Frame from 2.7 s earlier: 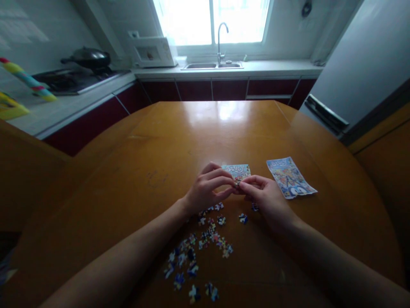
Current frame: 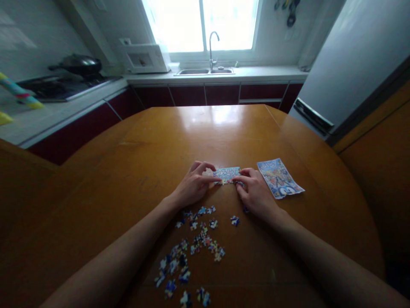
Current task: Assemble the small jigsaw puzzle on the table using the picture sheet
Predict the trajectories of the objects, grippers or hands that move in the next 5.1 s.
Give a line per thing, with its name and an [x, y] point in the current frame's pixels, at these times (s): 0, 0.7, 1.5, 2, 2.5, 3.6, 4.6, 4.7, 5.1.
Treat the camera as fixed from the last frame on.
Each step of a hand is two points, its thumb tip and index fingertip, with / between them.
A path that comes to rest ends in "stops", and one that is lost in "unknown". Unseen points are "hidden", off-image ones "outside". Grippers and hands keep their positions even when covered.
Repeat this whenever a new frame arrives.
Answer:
white and blue puzzle piece: [213, 224] [213, 224] [213, 224] [213, 225] [229, 186] [218, 186] stops
left hand: [207, 179]/[222, 181] [207, 177]/[219, 182] [206, 174]/[214, 172] [203, 174]/[211, 175] [221, 186]/[223, 181] [217, 190]/[218, 190] stops
right hand: [238, 184]/[232, 182] [238, 185]/[232, 182] [227, 199]/[221, 198] [217, 223]/[215, 225] [232, 187]/[232, 188] [238, 179]/[235, 182] stops

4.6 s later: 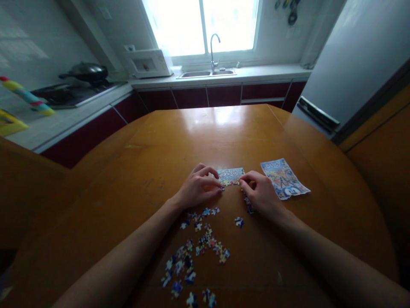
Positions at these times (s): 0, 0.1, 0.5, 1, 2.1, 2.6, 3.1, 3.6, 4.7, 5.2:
left hand: [220, 190]/[223, 189] [221, 191]/[223, 189] [221, 190]/[222, 189] [222, 191]/[223, 188] [221, 188]/[222, 189] [218, 182]/[223, 187] stops

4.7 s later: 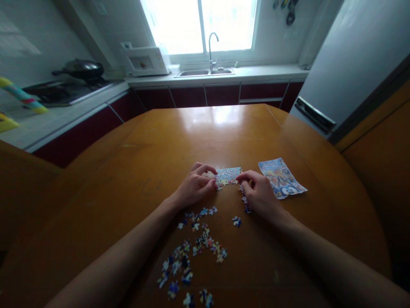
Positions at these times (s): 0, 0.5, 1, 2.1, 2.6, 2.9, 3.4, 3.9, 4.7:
yellowish puzzle piece: [205, 227] [205, 227] [205, 227] [205, 227] [205, 227] [205, 227] [206, 227] [207, 229] [230, 185]
left hand: [216, 183]/[218, 189] [216, 182]/[219, 188] [215, 183]/[220, 188] [212, 175]/[214, 183] [211, 175]/[213, 184] [211, 175]/[213, 183] [213, 174]/[214, 183] [213, 174]/[214, 182] [225, 194]/[227, 185]
right hand: [243, 181]/[236, 182] [244, 181]/[236, 182] [244, 181]/[236, 182] [243, 184]/[237, 183] [243, 184]/[236, 184] [228, 203]/[217, 206] [208, 231]/[211, 232] [211, 229]/[208, 232] [234, 184]/[232, 185]

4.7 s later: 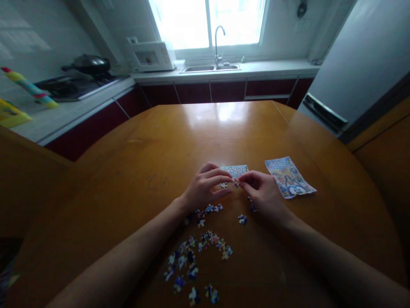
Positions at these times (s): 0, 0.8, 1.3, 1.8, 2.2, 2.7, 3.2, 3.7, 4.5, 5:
yellowish puzzle piece: [236, 182] [233, 184] [230, 181] [227, 182] [227, 183] stops
left hand: [231, 191]/[233, 183] [231, 189]/[233, 187] [219, 176]/[227, 180] [217, 180]/[226, 188] [218, 180]/[226, 188] [217, 181]/[230, 186] [220, 179]/[229, 187] [216, 179]/[227, 183] [215, 173]/[221, 177] [214, 173]/[221, 177]
right hand: [240, 182]/[238, 183] [236, 185]/[235, 184] [237, 183]/[233, 187] [232, 184]/[228, 190] [234, 185]/[227, 188] [243, 182]/[234, 185] [237, 185]/[231, 188] [260, 170]/[251, 169] [244, 186]/[236, 185] [223, 245]/[229, 251]

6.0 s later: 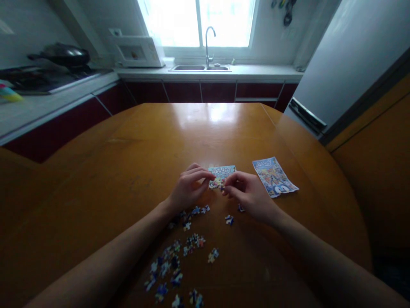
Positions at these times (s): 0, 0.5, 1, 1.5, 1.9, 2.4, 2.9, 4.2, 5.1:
left hand: [211, 180]/[217, 181] [220, 194]/[223, 188] [217, 189]/[220, 185] [213, 185]/[222, 184] [215, 189]/[224, 189] [216, 188]/[224, 189] [211, 187]/[225, 184] [208, 179]/[216, 180] [210, 183]/[217, 186]
right hand: [225, 188]/[226, 189] [226, 185]/[225, 184] [225, 186]/[224, 186] [231, 182]/[228, 185] [226, 184]/[224, 190] [227, 184]/[223, 191] [235, 182]/[225, 184] [238, 181]/[226, 182] [230, 183]/[222, 184]

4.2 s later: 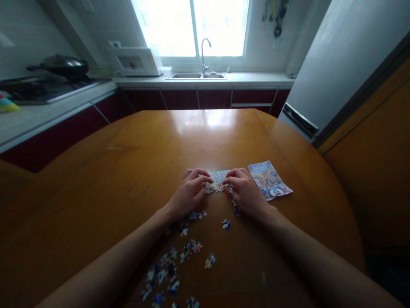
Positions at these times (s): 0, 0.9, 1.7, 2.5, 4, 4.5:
pale yellow and blue puzzle piece: [210, 261] [210, 261] [210, 261] [210, 261] [214, 220] [227, 188]
left hand: [205, 184]/[213, 185] [207, 188]/[213, 191] [196, 181]/[205, 177] [194, 180]/[203, 176] [201, 182]/[210, 181] [215, 196]/[223, 192]
right hand: [234, 185]/[222, 186] [226, 187]/[219, 189] [245, 174]/[235, 174] [241, 178]/[233, 179] [223, 216]/[218, 224] [231, 184]/[227, 186]

